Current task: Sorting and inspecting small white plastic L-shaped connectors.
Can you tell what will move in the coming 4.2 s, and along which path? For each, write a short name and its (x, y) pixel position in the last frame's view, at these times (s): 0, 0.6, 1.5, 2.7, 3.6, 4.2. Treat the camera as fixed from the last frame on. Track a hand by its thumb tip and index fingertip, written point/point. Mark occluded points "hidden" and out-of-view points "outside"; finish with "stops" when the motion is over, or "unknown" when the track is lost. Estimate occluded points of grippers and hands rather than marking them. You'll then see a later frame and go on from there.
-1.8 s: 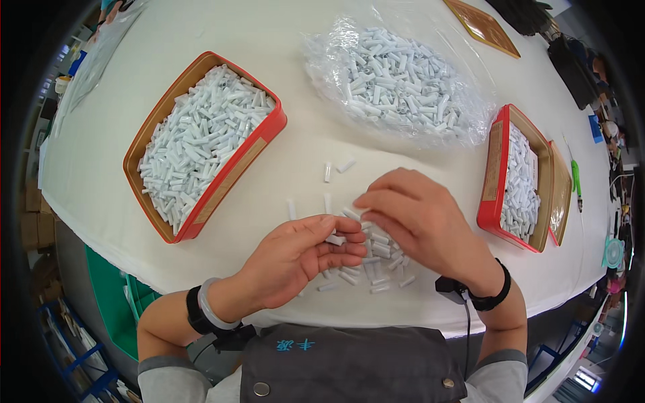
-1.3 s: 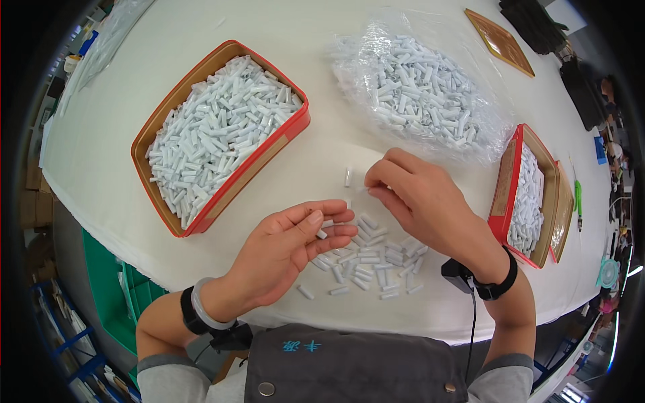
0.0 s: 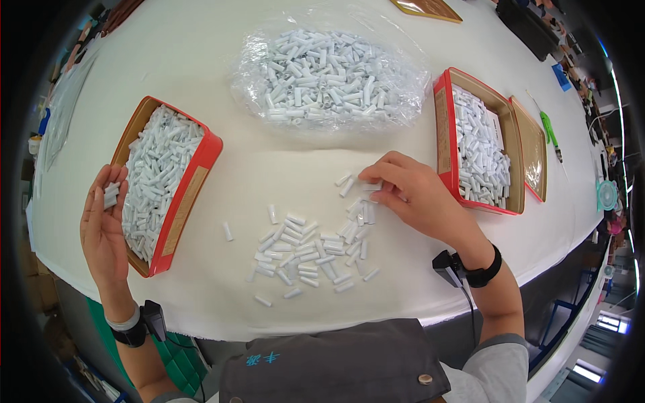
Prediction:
pile of white plastic connectors: (307, 250) (307, 250) (307, 250) (307, 250) (323, 248) (295, 253)
small handful of white connectors: hidden hidden (343, 187) (146, 162) hidden hidden
left hand: (94, 191)/(109, 166) (261, 235)/(268, 220) (335, 182)/(341, 173) (129, 145)/(153, 133) (305, 290)/(330, 262) (269, 281)/(278, 262)
right hand: (375, 194)/(369, 184) (353, 207)/(358, 196) (367, 222)/(365, 212) (364, 240)/(359, 227) (373, 236)/(365, 227) (350, 253)/(351, 246)

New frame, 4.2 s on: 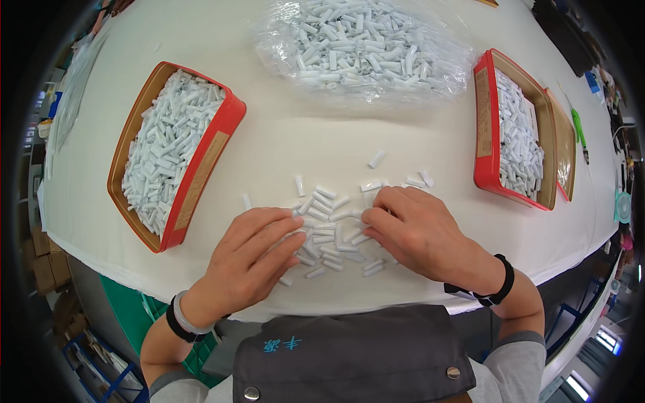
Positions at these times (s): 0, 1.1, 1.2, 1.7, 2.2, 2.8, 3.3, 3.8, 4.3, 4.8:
small handful of white connectors: hidden (303, 243) (296, 250) (313, 260) (303, 252) hidden hidden hidden hidden hidden
white plastic connector: hidden hidden hidden hidden hidden hidden hidden (308, 222) (278, 229) hidden
left hand: (289, 259)/(302, 239) (313, 253)/(326, 234) (307, 255)/(323, 239) (301, 239)/(337, 246) (274, 226)/(319, 226) (146, 215)/(153, 189) (326, 253)/(331, 245) (300, 228)/(304, 224) (280, 235)/(279, 224) (306, 245)/(320, 217)
right hand: (380, 232)/(381, 225) (359, 228)/(352, 219) (361, 219)/(353, 211) (366, 205)/(346, 190) (345, 239)/(334, 227) (382, 234)/(385, 232) (387, 236)/(387, 230) (374, 234)/(377, 228) (361, 224)/(365, 217) (330, 191)/(341, 181)

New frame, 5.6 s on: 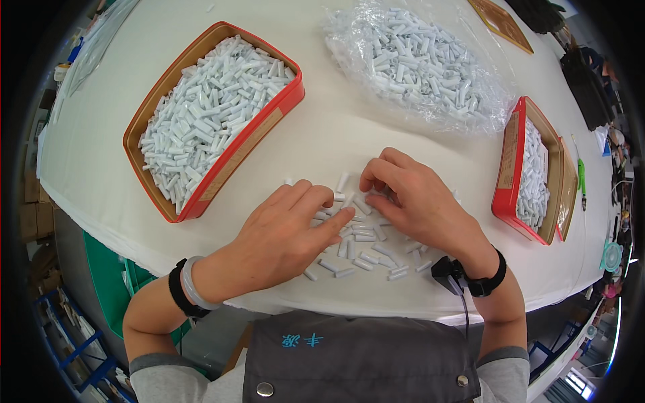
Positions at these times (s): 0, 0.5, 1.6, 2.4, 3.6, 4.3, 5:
white plastic connector: hidden hidden hidden hidden hidden (425, 210) (387, 213)
left hand: (327, 240)/(349, 212) (328, 226)/(354, 215) (300, 170)/(303, 158) (297, 212)/(299, 172) (320, 272)/(325, 213) (381, 230)/(393, 217) (374, 191)/(395, 207)
right hand: (373, 198)/(371, 188) (371, 209)/(373, 199) (364, 196)/(364, 181) (447, 188)/(445, 166) (440, 208)/(443, 193) (437, 208)/(441, 201) (421, 211)/(428, 201)

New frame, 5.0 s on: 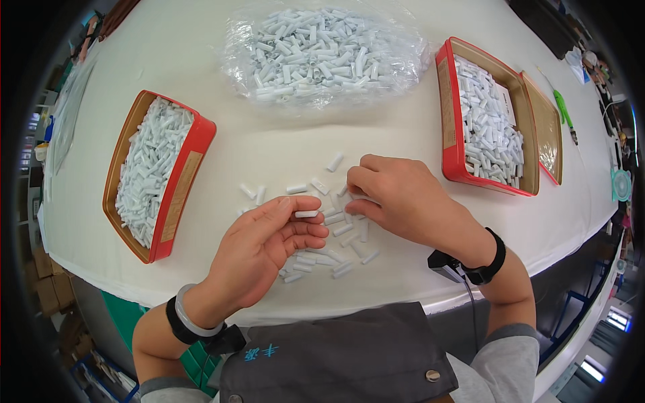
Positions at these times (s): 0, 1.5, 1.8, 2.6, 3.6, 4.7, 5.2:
pile of white plastic connectors: (331, 234) (331, 234) (331, 234) (331, 234) (331, 234) (309, 227) (310, 227)
white plastic connector: (306, 214) (108, 189) hidden hidden hidden hidden hidden
left hand: (281, 198)/(318, 205) (90, 193)/(104, 172) (96, 187)/(105, 164) (272, 271)/(264, 261) (290, 285)/(277, 270) (296, 274)/(288, 254) (272, 265)/(231, 205)
right hand: (356, 200)/(360, 188) (368, 211)/(373, 201) (378, 196)/(385, 190) (391, 217)/(394, 210) (358, 257)/(358, 252) (368, 248)/(355, 207) (383, 258)/(381, 186)

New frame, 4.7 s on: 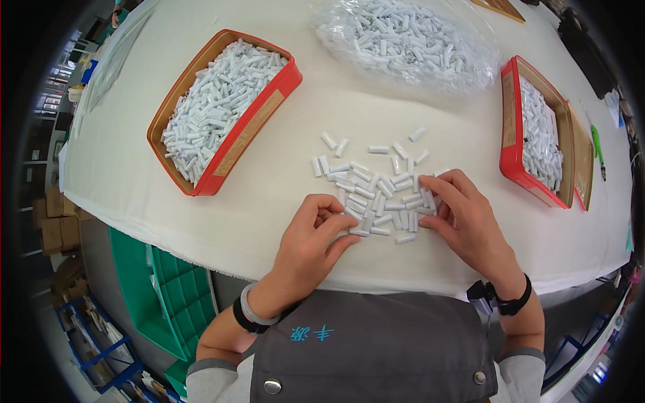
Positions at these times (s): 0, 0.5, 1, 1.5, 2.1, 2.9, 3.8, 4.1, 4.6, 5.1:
pile of white plastic connectors: (375, 193) (381, 190) (381, 197) (387, 190) (424, 151) (546, 137) hidden hidden hidden hidden
white plastic connector: hidden hidden hidden hidden hidden hidden (555, 139) (543, 136) (535, 152) (541, 151)
left hand: (352, 239)/(352, 213) (329, 224)/(308, 151) (345, 251)/(348, 161) (377, 221)/(381, 156) (411, 168)/(421, 126) (552, 131)/(545, 127) (453, 127)/(452, 129) (370, 138)/(377, 128) (360, 227)/(370, 155) (431, 166)/(446, 136)
right hand: (427, 224)/(425, 181) (438, 238)/(451, 166) (416, 231)/(415, 147) (398, 224)/(396, 158) (427, 178)/(426, 128) (543, 155)/(559, 129) (554, 144)/(551, 135) (546, 142)/(541, 134) (538, 158)/(536, 154) (544, 158)/(541, 152)

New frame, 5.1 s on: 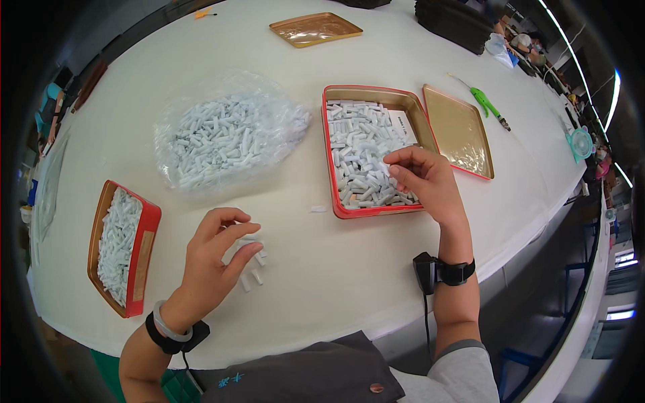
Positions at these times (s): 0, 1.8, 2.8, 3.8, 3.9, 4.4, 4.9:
white plastic connector: (317, 209) hidden (315, 207) (273, 223) hidden hidden hidden
left hand: (255, 250)/(254, 222) (362, 180)/(365, 146) (251, 295)/(239, 247) (240, 252)/(240, 244) (237, 250)/(238, 239) (104, 244)/(97, 232) (258, 297)/(242, 256)
right hand: (389, 171)/(386, 166) (404, 160)/(404, 152) (333, 204)/(312, 195) (283, 230)/(271, 219) (283, 229)/(274, 218) (284, 240)/(264, 230) (274, 274)/(254, 246)

